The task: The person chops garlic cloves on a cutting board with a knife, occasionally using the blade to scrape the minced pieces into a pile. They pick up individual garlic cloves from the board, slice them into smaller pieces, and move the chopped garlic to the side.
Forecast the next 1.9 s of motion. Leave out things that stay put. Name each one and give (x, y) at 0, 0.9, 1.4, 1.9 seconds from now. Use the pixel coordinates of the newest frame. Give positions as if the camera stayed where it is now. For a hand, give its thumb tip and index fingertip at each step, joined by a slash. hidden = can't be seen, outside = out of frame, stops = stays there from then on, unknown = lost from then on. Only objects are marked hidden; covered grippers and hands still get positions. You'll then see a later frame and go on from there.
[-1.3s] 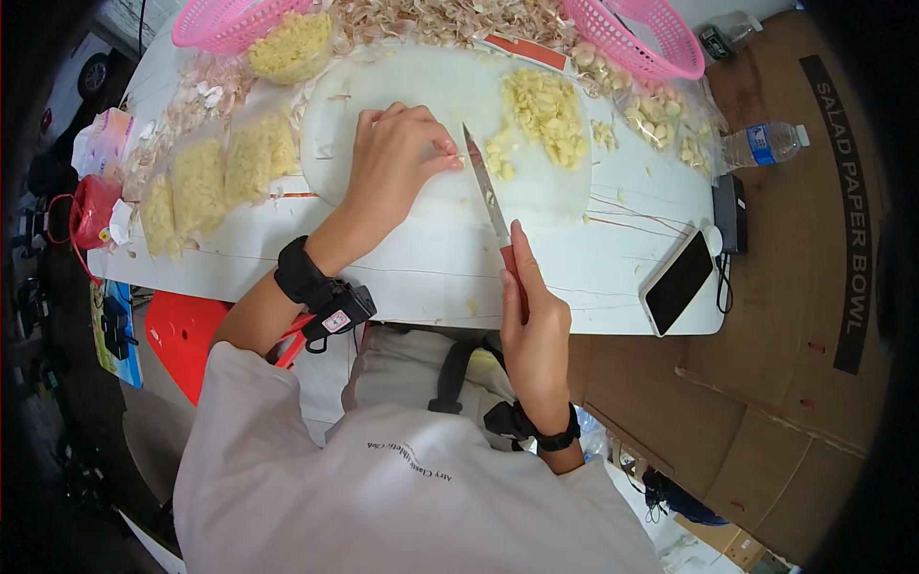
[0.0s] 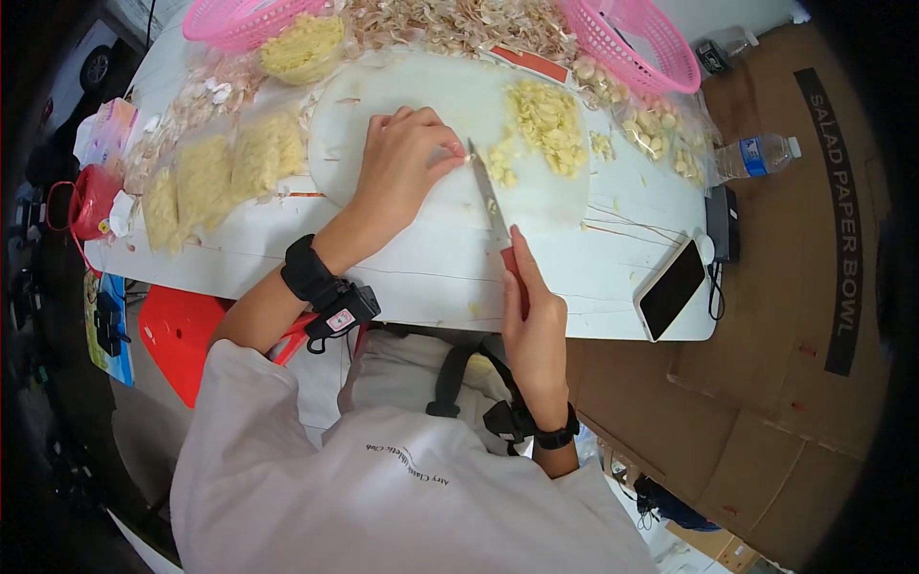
red-handled knife: (500, 227) (499, 207) (488, 204) (491, 207)
left hand: (453, 159)/(453, 158) (454, 153)/(446, 151) (453, 156)/(447, 153) (446, 148)/(451, 134)
right hand: (509, 277)/(521, 225) (509, 260)/(521, 208) (497, 260)/(510, 206) (498, 261)/(512, 208)

